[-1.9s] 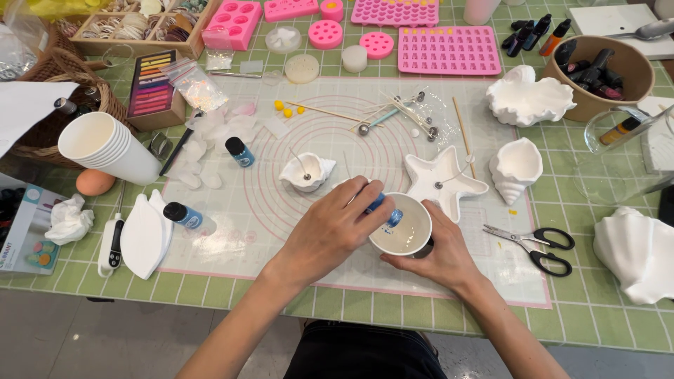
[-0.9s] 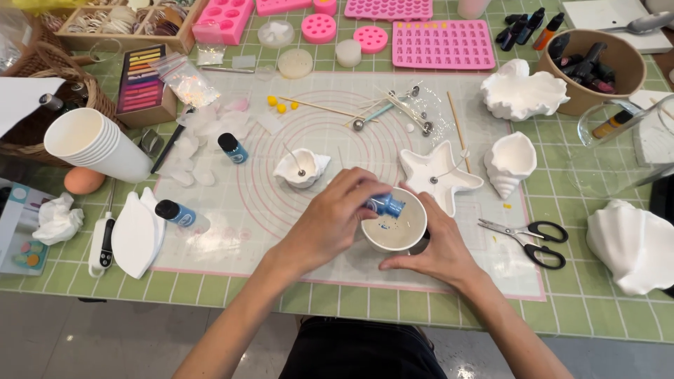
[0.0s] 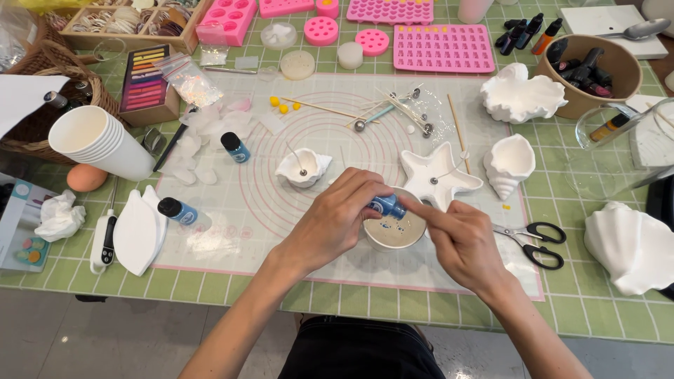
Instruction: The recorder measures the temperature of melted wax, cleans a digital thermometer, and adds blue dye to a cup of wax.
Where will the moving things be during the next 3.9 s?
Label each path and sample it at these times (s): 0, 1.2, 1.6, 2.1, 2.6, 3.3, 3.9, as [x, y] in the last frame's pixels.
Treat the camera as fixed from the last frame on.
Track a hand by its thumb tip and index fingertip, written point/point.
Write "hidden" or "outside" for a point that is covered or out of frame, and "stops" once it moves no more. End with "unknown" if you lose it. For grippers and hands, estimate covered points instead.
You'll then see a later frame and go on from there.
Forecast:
small blue glitter bottle: [385, 206] [381, 207] [380, 206] [382, 206] [380, 204] [380, 205] [376, 183]
left hand: [371, 215]/[387, 192] [370, 218]/[381, 194] [370, 219]/[380, 194] [370, 219]/[381, 195] [371, 219]/[380, 195] [368, 218]/[380, 194] [368, 195]/[372, 166]
right hand: [436, 223]/[412, 195] [435, 214]/[405, 192] [434, 215]/[405, 190] [436, 219]/[403, 197] [436, 214]/[406, 193] [436, 215]/[404, 192] [470, 167]/[452, 144]

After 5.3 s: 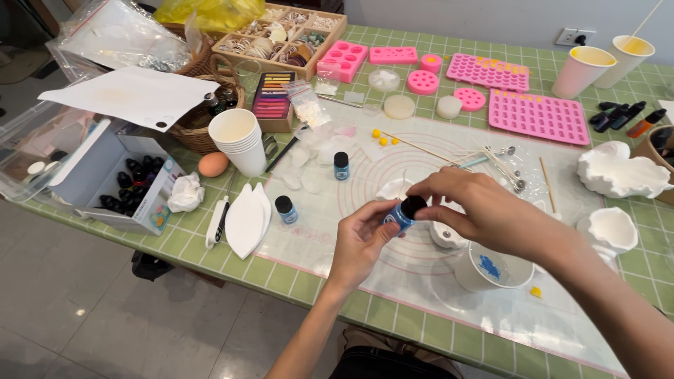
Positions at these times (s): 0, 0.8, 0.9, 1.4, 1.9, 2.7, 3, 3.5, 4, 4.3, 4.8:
small blue glitter bottle: [400, 218] [365, 188] [363, 187] [267, 161] [271, 187] hidden hidden hidden hidden hidden hidden
black bottle cap: [414, 206] [382, 175] [385, 172] [274, 148] [272, 178] [276, 175] stops
small clear zip bag of sequins: [307, 104] [307, 104] [307, 104] [307, 104] [307, 104] [315, 108] [312, 109] [314, 105] [318, 102] [318, 87] [304, 95]
left hand: [400, 225]/[402, 204] [378, 200]/[374, 168] [378, 199]/[376, 166] [280, 167]/[268, 150] [281, 193]/[269, 174] [303, 98]/[305, 88] [303, 118]/[294, 92] [306, 97]/[301, 94] [298, 99]/[295, 82] [306, 93]/[300, 88] [293, 90]/[288, 86]
right hand: [415, 217]/[412, 198] [377, 186]/[390, 170] [372, 176]/[399, 174] [404, 147]/[420, 160] [434, 143]/[434, 168] [493, 162]/[504, 172] [497, 162]/[503, 171] [497, 162]/[500, 171] [492, 164]/[493, 172] [488, 161]/[487, 169] [485, 160]/[483, 168]

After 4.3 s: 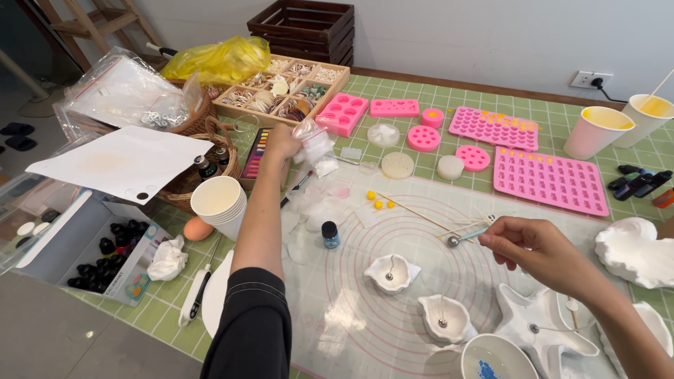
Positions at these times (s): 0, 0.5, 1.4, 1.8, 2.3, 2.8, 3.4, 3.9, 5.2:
small clear zip bag of sequins: [313, 142] [298, 151] [442, 172] [447, 205] [442, 230] [463, 246] [490, 252] [512, 246] [493, 302]
left hand: [301, 147]/[295, 142] [288, 145]/[283, 141] [441, 165]/[464, 121] [445, 180]/[458, 151] [447, 203]/[438, 201] [471, 216]/[459, 211] [513, 216]/[499, 224] [511, 213]/[510, 222] [463, 285]/[467, 279]
right hand: [487, 242]/[487, 249] [483, 241]/[483, 249] [478, 165]/[466, 158] [502, 173]/[479, 177] [499, 210]/[487, 219] [520, 236]/[508, 236] [509, 230]/[504, 225] [520, 230]/[511, 232] [543, 288]/[529, 276]

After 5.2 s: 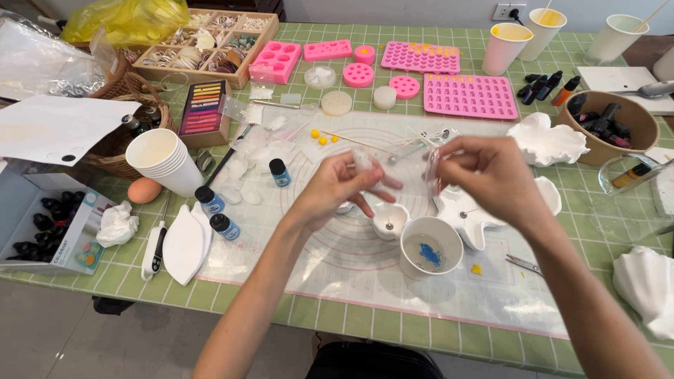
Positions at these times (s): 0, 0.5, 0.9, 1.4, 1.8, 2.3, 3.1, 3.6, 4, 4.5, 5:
small clear zip bag of sequins: [398, 175] [398, 216] [410, 229] [411, 227] [410, 229] [421, 222] [413, 219] [408, 217] [410, 219] [413, 228] [411, 230]
left hand: [380, 174]/[387, 173] [378, 210]/[382, 213] [392, 224]/[395, 229] [393, 223]/[396, 228] [393, 222]/[395, 226] [407, 215]/[396, 224] [403, 208]/[393, 221] [397, 206]/[389, 219] [395, 208]/[390, 219] [387, 221]/[394, 224] [387, 223]/[395, 224]
right hand: [442, 165]/[434, 159] [443, 221]/[434, 202] [476, 240]/[441, 209] [485, 239]/[448, 215] [483, 242]/[448, 218] [420, 255]/[441, 191] [413, 245]/[419, 189] [412, 240]/[412, 188] [416, 242]/[419, 183] [456, 232]/[441, 203] [459, 236]/[444, 212]

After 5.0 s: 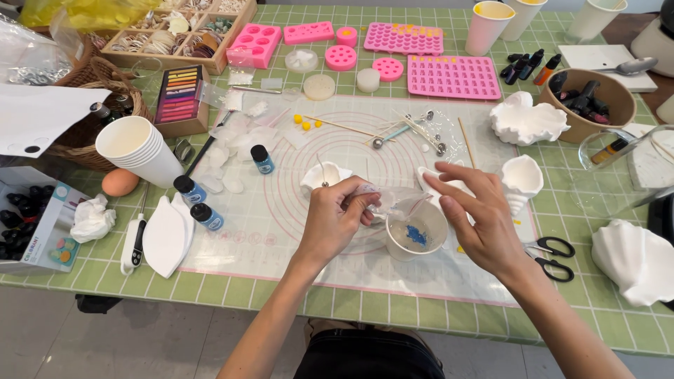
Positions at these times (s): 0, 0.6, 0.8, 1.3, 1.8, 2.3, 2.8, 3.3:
small clear zip bag of sequins: [394, 201] [384, 193] [387, 180] [385, 138] [326, 65] [299, 57] [299, 67] [235, 67]
left hand: [370, 195]/[378, 196] [362, 187]/[368, 192] [360, 190]/[372, 192] [352, 164]/[354, 150] [300, 48]/[307, 44] [275, 34]/[273, 35] [290, 44]/[284, 46] [231, 48]/[228, 51]
right hand: [439, 202]/[425, 180] [428, 209]/[428, 158] [414, 236]/[428, 135] [371, 146]/[376, 104] [328, 5]/[302, 11] [295, 21]/[293, 15] [295, 35]/[294, 39] [357, 69]/[348, 67]

